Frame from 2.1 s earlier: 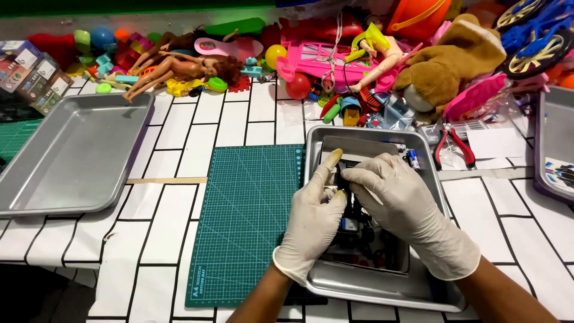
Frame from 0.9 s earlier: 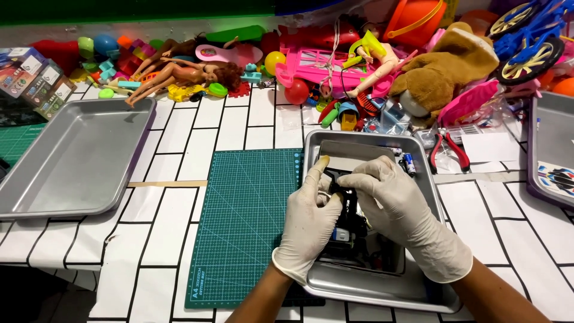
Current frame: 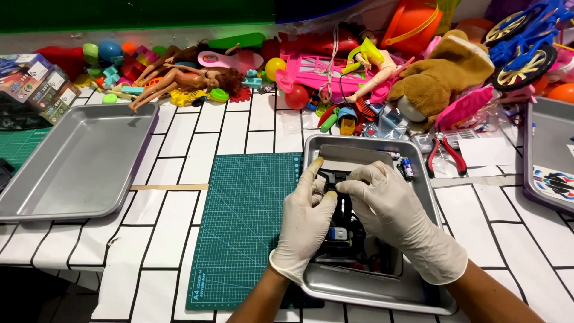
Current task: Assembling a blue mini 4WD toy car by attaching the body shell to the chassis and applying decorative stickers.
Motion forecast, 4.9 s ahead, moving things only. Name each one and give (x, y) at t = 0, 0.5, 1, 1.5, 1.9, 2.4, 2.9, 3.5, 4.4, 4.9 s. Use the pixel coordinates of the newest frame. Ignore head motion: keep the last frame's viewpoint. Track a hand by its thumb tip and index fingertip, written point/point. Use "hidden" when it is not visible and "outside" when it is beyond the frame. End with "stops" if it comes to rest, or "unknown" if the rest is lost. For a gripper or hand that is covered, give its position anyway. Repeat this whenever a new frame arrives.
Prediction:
black toy car chassis: (343, 218) (340, 218) (312, 198) (312, 188) (300, 176) (301, 180) (302, 180) (295, 177) (296, 176) (300, 177)
blue car body shell: hidden hidden (342, 240) (342, 240) (342, 240) (342, 240) (342, 240) (346, 221) (359, 197) (359, 197)
left hand: (329, 196)/(317, 160) (326, 193)/(320, 164) (297, 179)/(284, 159) (302, 161)/(305, 155) (293, 151)/(298, 149) (292, 156)/(300, 157) (292, 154)/(294, 149) (287, 154)/(289, 156) (289, 154)/(293, 154) (291, 155)/(296, 155)
right hand: (360, 189)/(342, 192) (358, 188)/(341, 187) (368, 187)/(367, 182) (346, 197)/(334, 189) (366, 210)/(364, 205) (365, 205)/(365, 208) (367, 211)/(360, 214) (366, 214)/(370, 215) (372, 264)/(369, 264) (376, 256)/(374, 258)

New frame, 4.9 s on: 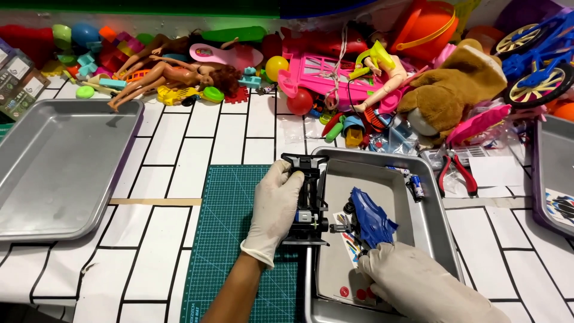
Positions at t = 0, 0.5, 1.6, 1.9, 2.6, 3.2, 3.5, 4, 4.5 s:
black toy car chassis: (308, 199) (307, 199) (328, 215) (330, 216) (331, 215) (332, 217) (331, 216) (337, 216) (336, 211)
left hand: (299, 174)/(303, 173) (299, 173)/(303, 176) (322, 192)/(327, 184) (322, 193)/(328, 187) (323, 193)/(327, 185) (326, 194)/(329, 184) (327, 190)/(331, 178) (335, 194)/(337, 177) (329, 193)/(332, 168)
right hand: (384, 283)/(383, 285) (384, 277)/(385, 276) (353, 193)/(345, 188) (338, 191)/(334, 189) (339, 189)/(336, 190) (336, 191)/(340, 186) (347, 178)/(353, 169) (333, 190)/(339, 153) (342, 176)/(341, 151)

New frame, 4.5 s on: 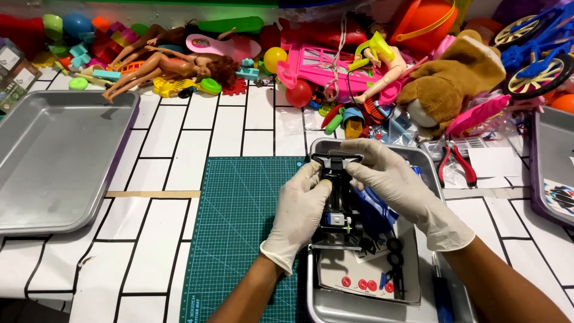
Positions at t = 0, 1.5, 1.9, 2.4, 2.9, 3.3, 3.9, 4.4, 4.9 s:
black toy car chassis: (336, 201) (321, 184) stops
colorful sticker sheet: (374, 249) hidden (369, 243) (364, 241) stops
black plastic sprue with rings: (396, 264) (396, 264) (396, 264) (396, 264) (396, 264) (385, 258) (369, 249) (360, 235) (369, 238)
left hand: (330, 183)/(332, 159) (311, 174)/(305, 154) (313, 171)/(308, 151) stops
right hand: (342, 166)/(341, 141) (354, 251)/(351, 247) (369, 227)/(372, 224) (384, 226)/(379, 223) (381, 237)/(371, 237) (405, 257)/(396, 260) (354, 239)/(345, 238) (358, 237)/(358, 231) (344, 270)/(356, 265)

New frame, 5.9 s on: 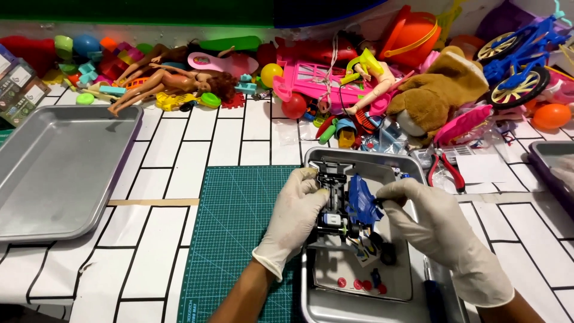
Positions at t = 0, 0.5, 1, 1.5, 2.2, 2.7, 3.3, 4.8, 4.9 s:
black toy car chassis: (333, 204) (360, 229) (360, 232) (357, 229) (355, 234) (357, 234) (357, 236) stops
left hand: (327, 191)/(317, 169) (357, 220)/(358, 189) (357, 220)/(360, 192) (350, 205)/(353, 189) (344, 206)/(346, 202) (347, 203)/(349, 198) (356, 203)/(351, 212) (353, 206)/(346, 220) (353, 206)/(349, 219)
right hand: (387, 204)/(382, 194) (368, 207)/(371, 201) (363, 206)/(370, 202) (368, 205)/(363, 199) (364, 205)/(355, 204) (369, 203)/(365, 174) (368, 205)/(364, 185) (369, 209)/(367, 192) (369, 208)/(369, 192)

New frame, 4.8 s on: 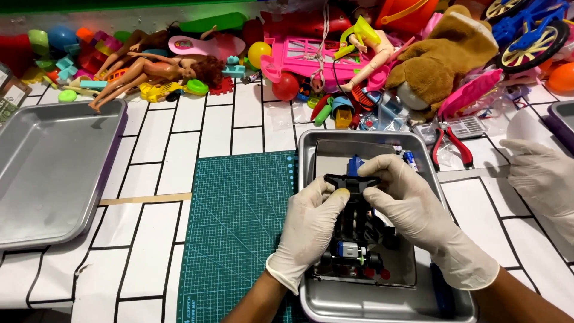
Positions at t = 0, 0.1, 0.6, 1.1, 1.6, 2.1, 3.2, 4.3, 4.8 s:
black toy car chassis: (352, 227) (352, 227) (349, 220) (351, 222) (347, 213) (356, 217) (338, 188) (296, 168) (298, 169)
blue car body shell: (357, 169) (357, 169) (357, 169) (357, 169) (357, 169) (357, 169) (357, 169) (373, 154) (352, 184)
left hand: (347, 191)/(340, 206) (347, 191)/(343, 205) (340, 184)/(335, 203) (345, 186)/(339, 206) (337, 181)/(342, 183) (356, 190)/(355, 186) (338, 192)/(325, 155) (285, 166)/(267, 137) (287, 169)/(268, 139)
right hand: (365, 193)/(363, 174) (365, 192)/(365, 175) (361, 189)/(352, 168) (362, 187)/(366, 204) (357, 188)/(367, 164) (364, 191)/(362, 171) (381, 165)/(380, 152) (396, 169)/(391, 155) (376, 204)/(370, 191)

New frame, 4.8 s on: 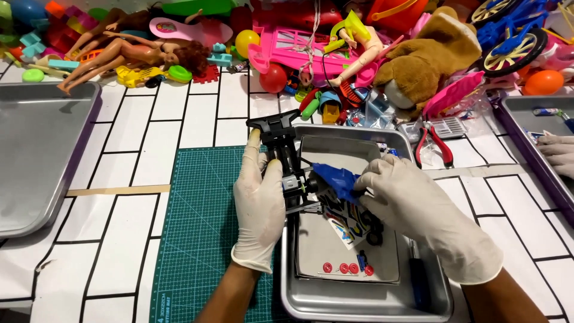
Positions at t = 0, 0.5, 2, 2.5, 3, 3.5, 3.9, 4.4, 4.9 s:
black toy car chassis: (285, 164) (292, 165) (298, 173) (326, 188) (335, 187) (334, 186) (335, 186) (337, 189) (339, 190)
blue car body shell: (339, 181) (342, 182) (349, 200) (358, 201) stops
left hand: (274, 164)/(255, 132) (281, 166)/(263, 132) (285, 168)/(271, 134) (317, 178)/(311, 145) (322, 185)/(319, 146) (322, 185)/(318, 147) (325, 187)/(322, 148) (328, 190)/(325, 150) (327, 191)/(322, 151)
right hand: (362, 202)/(356, 189) (346, 277)/(352, 264) (368, 196)/(354, 192) (368, 166)/(361, 162) (360, 172)/(360, 162) (365, 170)/(364, 165) stops

